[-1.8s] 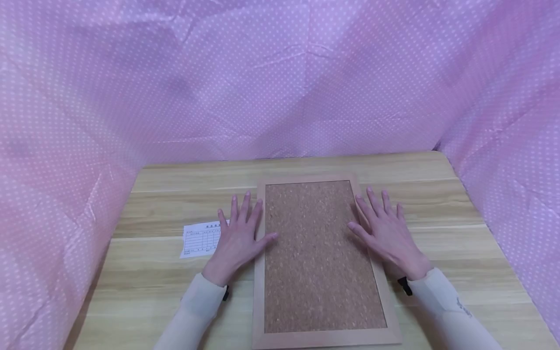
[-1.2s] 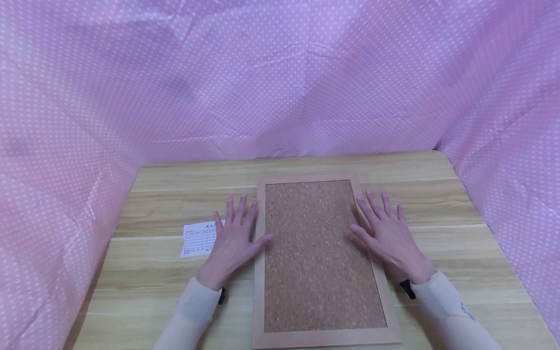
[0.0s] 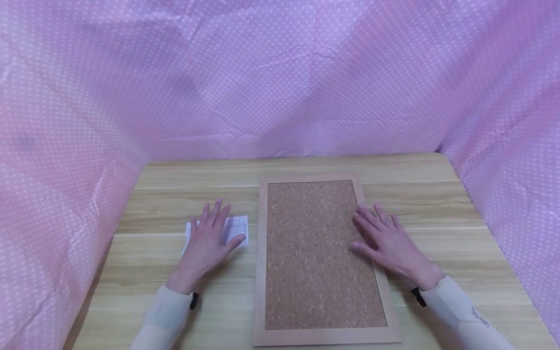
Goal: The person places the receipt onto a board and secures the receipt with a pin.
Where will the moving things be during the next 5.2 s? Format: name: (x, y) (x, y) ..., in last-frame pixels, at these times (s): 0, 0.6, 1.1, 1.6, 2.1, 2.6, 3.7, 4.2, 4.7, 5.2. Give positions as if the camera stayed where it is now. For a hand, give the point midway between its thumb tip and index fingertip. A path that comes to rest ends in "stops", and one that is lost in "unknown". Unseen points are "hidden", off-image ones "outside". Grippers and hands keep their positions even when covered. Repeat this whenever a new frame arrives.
left hand: (232, 223) (215, 221) (199, 220) (187, 222) (182, 223) (184, 229) (183, 228) (183, 226) (181, 225) (188, 224)

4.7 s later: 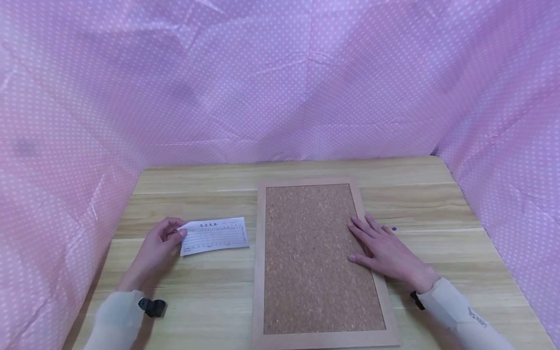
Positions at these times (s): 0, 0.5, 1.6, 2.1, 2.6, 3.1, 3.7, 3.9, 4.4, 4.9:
white paper receipt: (213, 235) (221, 233) (274, 238) (293, 235) (304, 235) (309, 236) (313, 236) (312, 237) (313, 235) (315, 233)
left hand: (179, 229) (186, 228) (238, 227) (256, 226) (268, 226) (274, 227) (279, 227) (279, 229) (280, 228) (283, 228)
right hand: (349, 243) (349, 241) (340, 234) (338, 234) (339, 230) (340, 233) (343, 230) stops

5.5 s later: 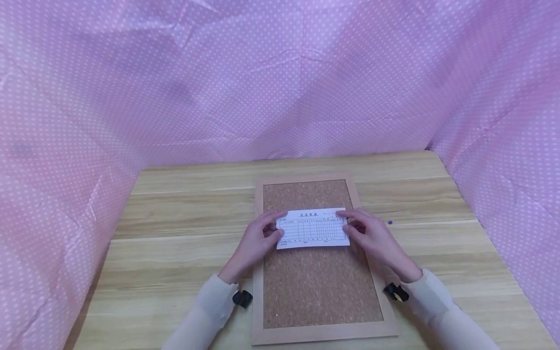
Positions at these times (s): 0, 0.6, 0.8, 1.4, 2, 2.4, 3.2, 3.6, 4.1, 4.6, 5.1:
right hand: (340, 223) (340, 221) (340, 219) (339, 220) (339, 221) (338, 223) (338, 224) (337, 224) (338, 224) (355, 213) (377, 208)

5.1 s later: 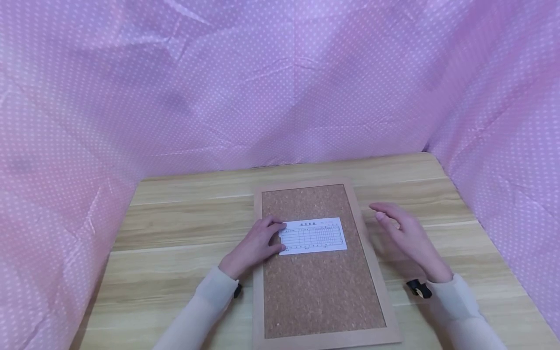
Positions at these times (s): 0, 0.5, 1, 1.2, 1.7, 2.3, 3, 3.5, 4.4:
right hand: (375, 212) (396, 209) (398, 214) (399, 216) (398, 226) (391, 228) (391, 228) (390, 228) (385, 228)

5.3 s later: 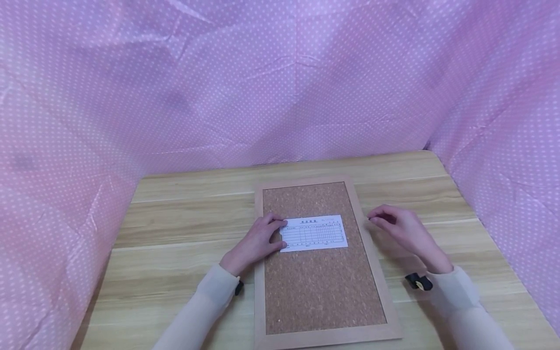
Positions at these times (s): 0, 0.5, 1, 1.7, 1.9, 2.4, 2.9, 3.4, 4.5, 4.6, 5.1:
small purple push pin: (369, 219) (361, 216) (353, 213) (338, 212) (336, 212) (326, 213) (318, 214) (313, 216) stops
right hand: (371, 220) (363, 216) (354, 214) (339, 212) (335, 213) (326, 213) (318, 215) (311, 217) stops

